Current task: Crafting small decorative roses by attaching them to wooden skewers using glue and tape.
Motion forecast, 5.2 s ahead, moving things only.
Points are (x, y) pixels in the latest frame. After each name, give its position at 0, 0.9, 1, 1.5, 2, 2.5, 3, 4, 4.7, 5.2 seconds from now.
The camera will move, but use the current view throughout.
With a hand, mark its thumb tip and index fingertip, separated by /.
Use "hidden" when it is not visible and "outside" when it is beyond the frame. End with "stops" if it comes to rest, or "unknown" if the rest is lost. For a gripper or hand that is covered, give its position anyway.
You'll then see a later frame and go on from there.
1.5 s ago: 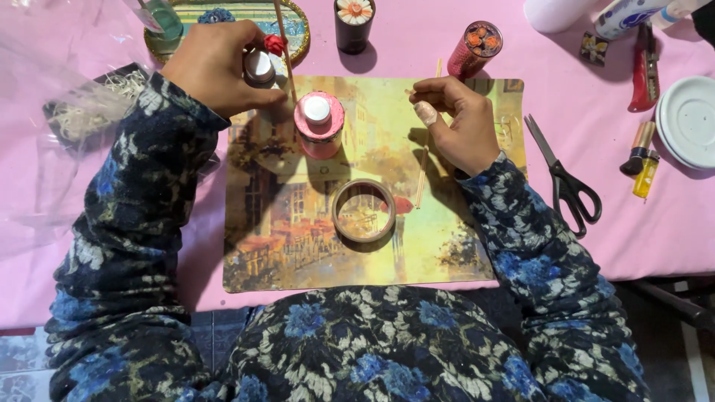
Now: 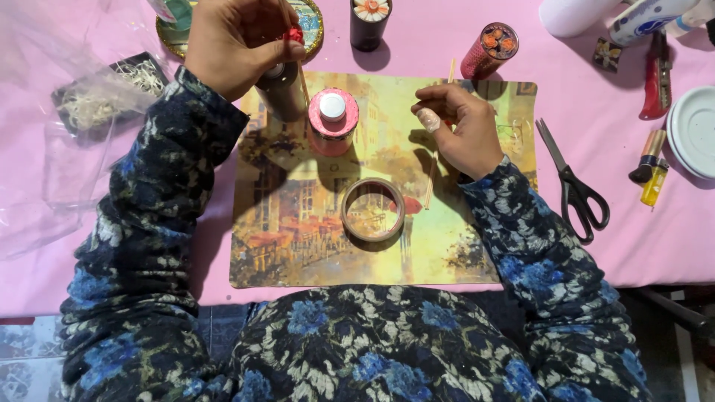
roll of tape: (373, 211) (373, 211) (373, 211) (378, 209) (388, 212) (396, 214) (397, 216) (418, 189) (406, 176) (406, 176)
left hand: (305, 45)/(290, 32) outside/(254, 8) (251, 11)/(242, 25) (330, 201)/(343, 182) (354, 202)/(376, 178) (367, 202)/(391, 190) (372, 209)/(381, 195) (352, 190)/(342, 193) (314, 191)/(316, 181) (321, 191)/(317, 179)
right hand: (421, 113)/(418, 95) (428, 118)/(423, 100) (436, 150)/(430, 129) (387, 241)/(382, 228) (406, 230)/(394, 230) (416, 240)/(404, 237) (419, 240)/(409, 242) (409, 225)/(416, 215) (559, 226)/(573, 178) (593, 221)/(613, 190)

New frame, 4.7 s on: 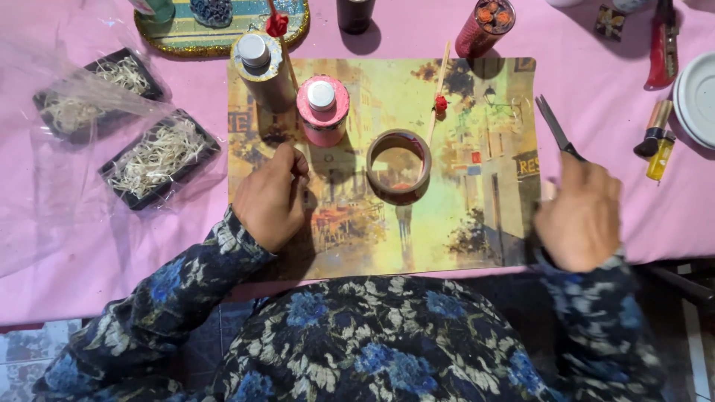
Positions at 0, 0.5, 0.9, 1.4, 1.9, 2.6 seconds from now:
black-handled scissors: (567, 148) (570, 161) (567, 164) (602, 138) (372, 134) (350, 142)
right hand: (552, 204)/(567, 154) (587, 197)/(608, 164) (584, 198)/(594, 187) (601, 175)/(612, 136) (422, 124)/(428, 101) (370, 100)/(391, 107)

